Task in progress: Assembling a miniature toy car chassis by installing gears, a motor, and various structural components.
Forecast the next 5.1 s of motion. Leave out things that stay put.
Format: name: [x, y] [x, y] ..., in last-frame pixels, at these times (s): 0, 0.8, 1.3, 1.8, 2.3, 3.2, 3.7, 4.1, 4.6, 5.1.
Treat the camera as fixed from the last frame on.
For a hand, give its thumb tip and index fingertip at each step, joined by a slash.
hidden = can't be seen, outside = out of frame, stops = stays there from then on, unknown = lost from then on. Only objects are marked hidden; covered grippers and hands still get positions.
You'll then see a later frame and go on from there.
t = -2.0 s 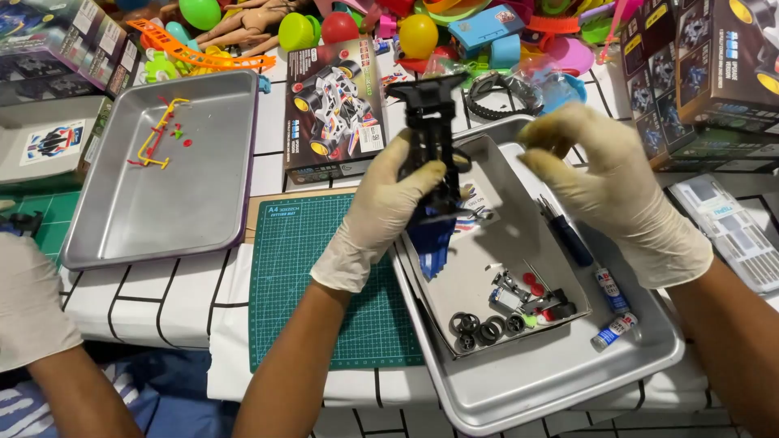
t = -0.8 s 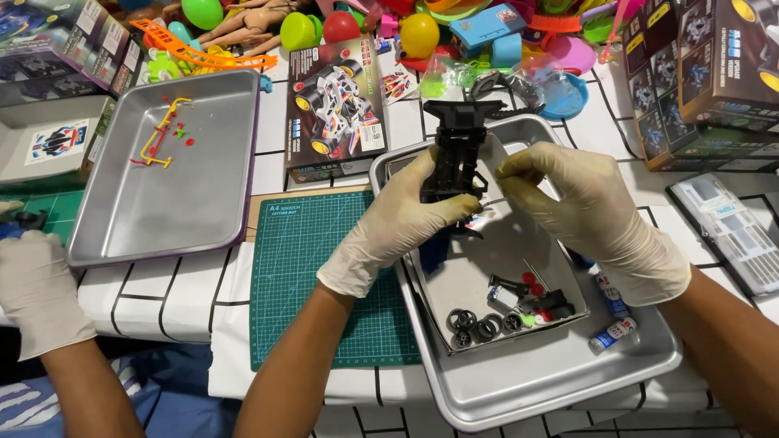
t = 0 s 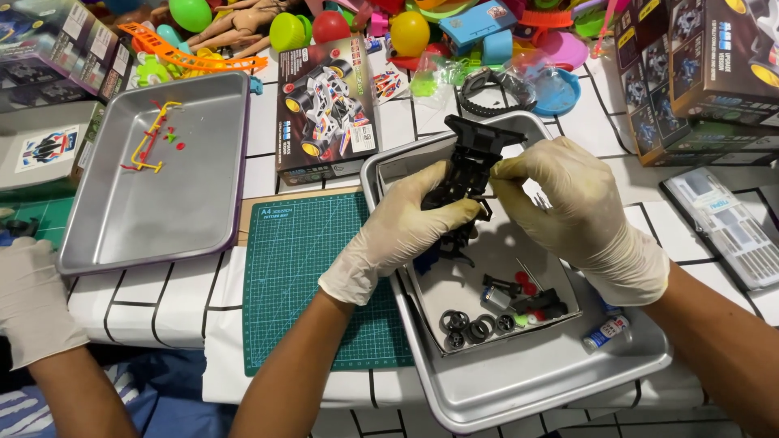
black toy car chassis: [464, 185] [467, 217] [465, 212] [471, 195] [468, 215] [457, 144] [463, 183] [453, 136] [467, 171] [469, 178]
left hand: [475, 204]/[482, 174] [475, 202]/[477, 193] [472, 191]/[473, 191] [467, 184]/[469, 176] [473, 192]/[472, 196] [424, 159]/[412, 135] [447, 179]/[448, 151] [416, 150]/[413, 139] [445, 171]/[439, 156] [463, 192]/[454, 168]
right hand: [499, 170]/[503, 177] [496, 173]/[496, 177] [479, 186]/[488, 167] [498, 161]/[510, 161] [480, 185]/[485, 178] [504, 162]/[507, 154] [496, 183]/[501, 178] [502, 173]/[509, 158] [523, 136]/[531, 137] [513, 147]/[524, 145]

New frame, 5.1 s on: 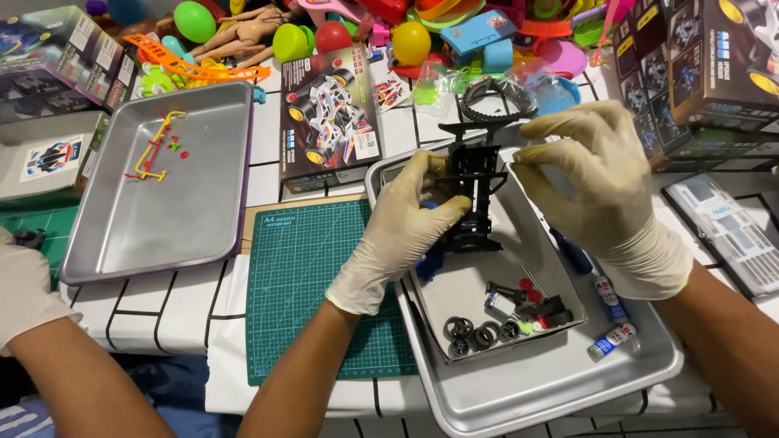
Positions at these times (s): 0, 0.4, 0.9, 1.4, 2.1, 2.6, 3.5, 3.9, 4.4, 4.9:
black toy car chassis: [472, 186] [481, 203] [483, 202] [480, 207] [470, 199] stops
left hand: [466, 200]/[457, 176] [482, 218]/[468, 183] [481, 220]/[471, 182] [478, 220]/[474, 185] [465, 200]/[466, 175] [465, 196]/[462, 183] [469, 197]/[466, 184] [469, 195]/[462, 184] [474, 199]/[470, 183] [465, 191]/[461, 178]
right hand: [515, 155]/[527, 153] [498, 170]/[512, 171] [485, 175]/[499, 172] [483, 186]/[497, 173] [490, 182]/[486, 168] [485, 183]/[483, 164] [484, 188]/[488, 165] [487, 188]/[486, 164] [489, 185]/[498, 164] [505, 174]/[512, 137]

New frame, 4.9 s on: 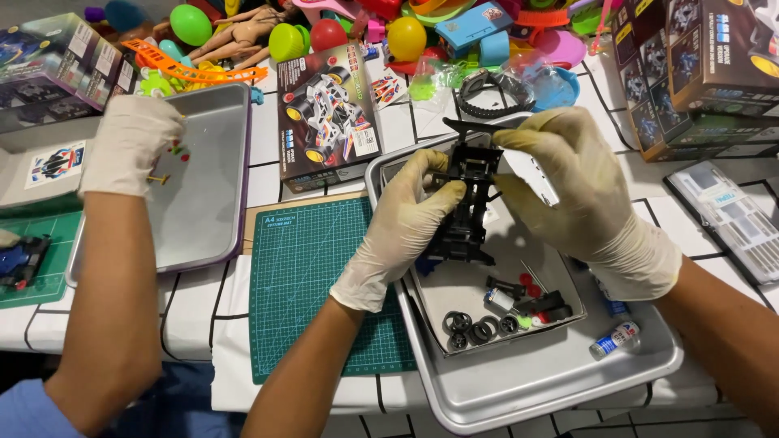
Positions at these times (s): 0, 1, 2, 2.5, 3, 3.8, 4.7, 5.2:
black toy car chassis: [469, 195] [469, 197] [470, 197] [471, 197] [463, 190] [401, 151] [410, 154] [433, 170]
left hand: [462, 185]/[457, 173] [466, 189]/[464, 168] [469, 192]/[467, 168] [471, 190]/[469, 161] [457, 185]/[451, 167] [394, 149]/[382, 127] [404, 154]/[396, 134] [428, 164]/[419, 137]
right hand: [502, 168]/[507, 130] [486, 184]/[480, 157] [482, 183]/[477, 158] [483, 186]/[479, 155] [503, 159]/[516, 115] [496, 237]/[498, 223] [499, 239]/[501, 226] [499, 195]/[492, 180]

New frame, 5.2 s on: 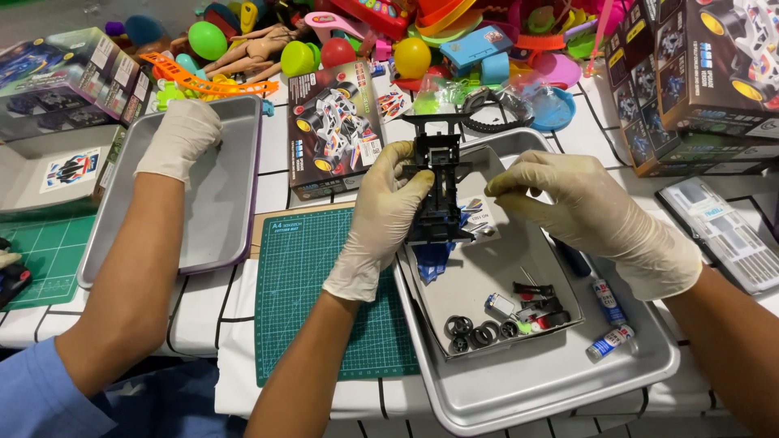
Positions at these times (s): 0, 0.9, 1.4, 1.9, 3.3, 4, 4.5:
black toy car chassis: [436, 179] [464, 201] [465, 205] stops
small red plastic roller: hidden [502, 171] hidden hidden [508, 189] [506, 194] [504, 170]
left hand: [431, 173]/[423, 148] [458, 192]/[456, 149] [461, 197]/[461, 154] [467, 204]/[465, 166] [466, 193]/[457, 155] [471, 201]/[467, 166] [461, 187]/[456, 160]
right hand: [498, 203]/[492, 188] [503, 173]/[500, 155] [504, 182]/[490, 168] [510, 186]/[481, 178] [515, 197]/[478, 163] [518, 200]/[478, 174] [504, 174]/[500, 154]

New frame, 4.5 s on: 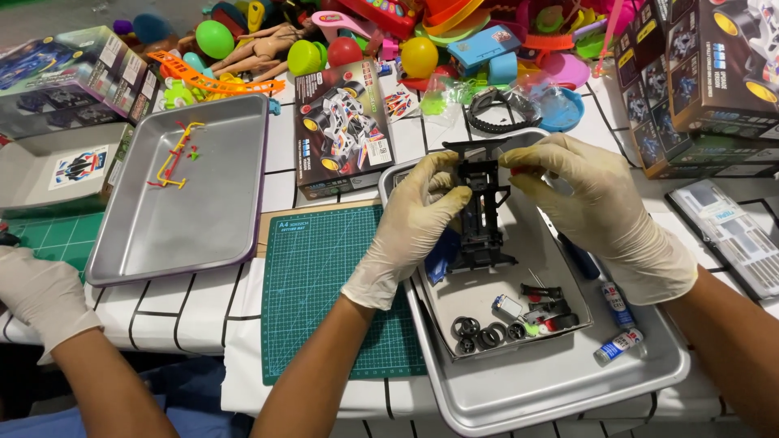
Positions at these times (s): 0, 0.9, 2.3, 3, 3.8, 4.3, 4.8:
small red plastic roller: [515, 172] [498, 184] [520, 155] stops
right hand: [513, 176]/[510, 155] [503, 189]/[499, 169] [520, 156]/[521, 137] [521, 154]/[526, 137] [518, 156]/[522, 138] stops

